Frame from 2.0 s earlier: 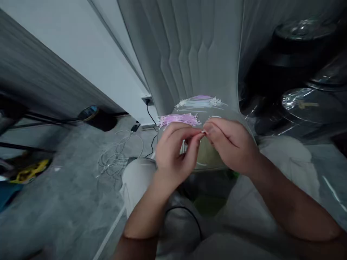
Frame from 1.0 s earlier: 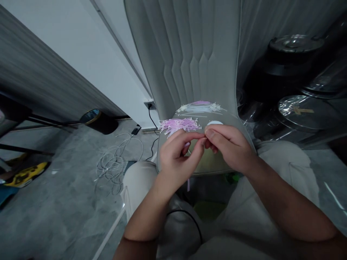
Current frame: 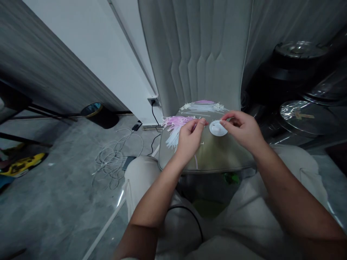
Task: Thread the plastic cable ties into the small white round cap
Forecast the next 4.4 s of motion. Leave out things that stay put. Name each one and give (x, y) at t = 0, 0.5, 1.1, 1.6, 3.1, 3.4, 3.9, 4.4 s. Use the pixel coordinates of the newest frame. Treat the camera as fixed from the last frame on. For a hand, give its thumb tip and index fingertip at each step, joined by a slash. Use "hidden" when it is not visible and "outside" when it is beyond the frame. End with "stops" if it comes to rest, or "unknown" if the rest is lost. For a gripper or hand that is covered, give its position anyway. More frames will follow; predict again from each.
thin translucent white plastic tie: (196, 159) (193, 142) (191, 131) stops
small white plastic end cap: (220, 121) hidden hidden (216, 128) (215, 128) (215, 128) hidden hidden
left hand: (205, 120)/(208, 125) (202, 133)/(206, 128) (205, 138)/(206, 138) (203, 137)/(204, 135) stops
right hand: (222, 123)/(221, 122) (221, 127)/(220, 127) (221, 128)/(219, 129) (217, 128)/(217, 130) (217, 126)/(216, 128) (217, 127)/(217, 129) (216, 129)/(217, 132) (219, 123)/(216, 121)

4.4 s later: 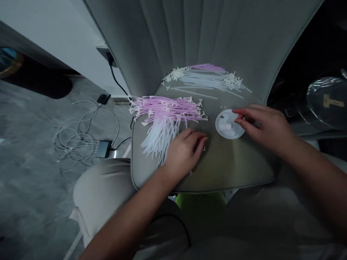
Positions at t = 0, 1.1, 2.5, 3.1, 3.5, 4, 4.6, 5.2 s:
thin translucent white plastic tie: (187, 128) (196, 161) (209, 165) (208, 160) stops
small white plastic end cap: hidden hidden (231, 136) (218, 138) (217, 137) (218, 136) (217, 138) (215, 139)
left hand: (204, 140)/(205, 137) (208, 147)/(210, 141) (216, 142)/(213, 138) (212, 143)/(213, 140) stops
right hand: (238, 120)/(232, 115) (262, 116)/(256, 109) (231, 140)/(221, 132) (220, 138)/(213, 138) (219, 137)/(211, 137) (219, 135)/(212, 131) (218, 137)/(212, 136) (216, 137)/(212, 136)

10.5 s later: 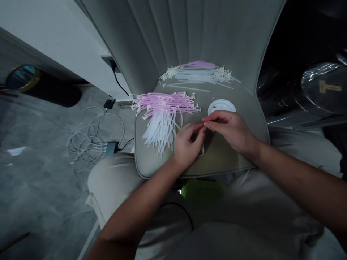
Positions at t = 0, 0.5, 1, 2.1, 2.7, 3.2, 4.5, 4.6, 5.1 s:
thin translucent white plastic tie: (203, 147) (203, 147) (204, 147) (200, 150) (182, 130) stops
left hand: (205, 129)/(206, 128) (205, 130)/(206, 130) (206, 131)/(206, 130) (202, 127)/(204, 130) (202, 131)/(201, 140) (203, 134)/(203, 140) stops
right hand: (205, 124)/(202, 121) (204, 120)/(209, 131) (208, 126)/(209, 132) (215, 121)/(213, 126) (209, 122)/(211, 133) (206, 124)/(210, 135) (204, 126)/(206, 135) stops

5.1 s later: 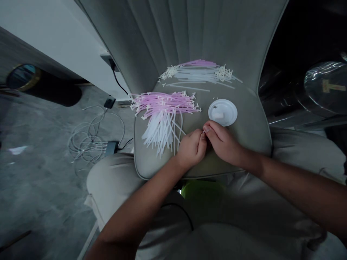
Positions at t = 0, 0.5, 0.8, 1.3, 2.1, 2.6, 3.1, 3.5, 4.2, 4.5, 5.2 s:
thin translucent white plastic tie: (183, 133) (183, 132) (181, 130) (181, 130) (182, 125) (188, 138) (191, 141) (196, 155) (189, 138) (186, 132) (184, 132)
small white plastic end cap: hidden hidden hidden hidden hidden hidden (209, 122) (211, 120) (214, 117) (205, 127) (203, 130)
left hand: (206, 135)/(205, 142) (206, 136)/(204, 143) (207, 133)/(204, 139) (206, 140)/(204, 141) (205, 137)/(206, 135) (204, 137)/(203, 137) (204, 130)/(206, 128) (207, 124)/(210, 128) (200, 128)/(206, 131) (202, 134)/(204, 142) (201, 131)/(200, 142)
right hand: (204, 127)/(206, 136) (203, 129)/(207, 137) (206, 128)/(209, 137) (206, 133)/(214, 143) (208, 129)/(215, 141) (205, 129)/(213, 142) (210, 118)/(215, 133) (199, 133)/(204, 149) (215, 112)/(217, 130) (204, 122)/(211, 137) (202, 125)/(209, 138)

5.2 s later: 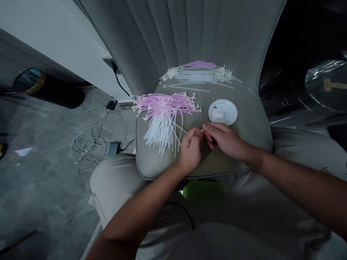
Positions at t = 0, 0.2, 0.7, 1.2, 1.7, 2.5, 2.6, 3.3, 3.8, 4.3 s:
thin translucent white plastic tie: (185, 131) (185, 132) (186, 132) (187, 132) (184, 126) (198, 133) (198, 133) (196, 139) stops
small white plastic end cap: (203, 129) (203, 129) (203, 130) hidden hidden (208, 126) (209, 127) (210, 127) (210, 126) (208, 128)
left hand: (201, 131)/(201, 142) (202, 131)/(202, 141) (201, 130)/(201, 142) (203, 131)/(202, 142) (205, 132)/(207, 132) (204, 132)/(205, 128) (203, 132)/(205, 130) stops
right hand: (202, 125)/(209, 138) (202, 126)/(208, 138) (202, 126)/(208, 139) (204, 128)/(212, 139) (206, 125)/(214, 138) (207, 120)/(213, 136) (207, 122)/(214, 137) (204, 126)/(213, 139) (208, 120)/(216, 137) (206, 123)/(214, 137)

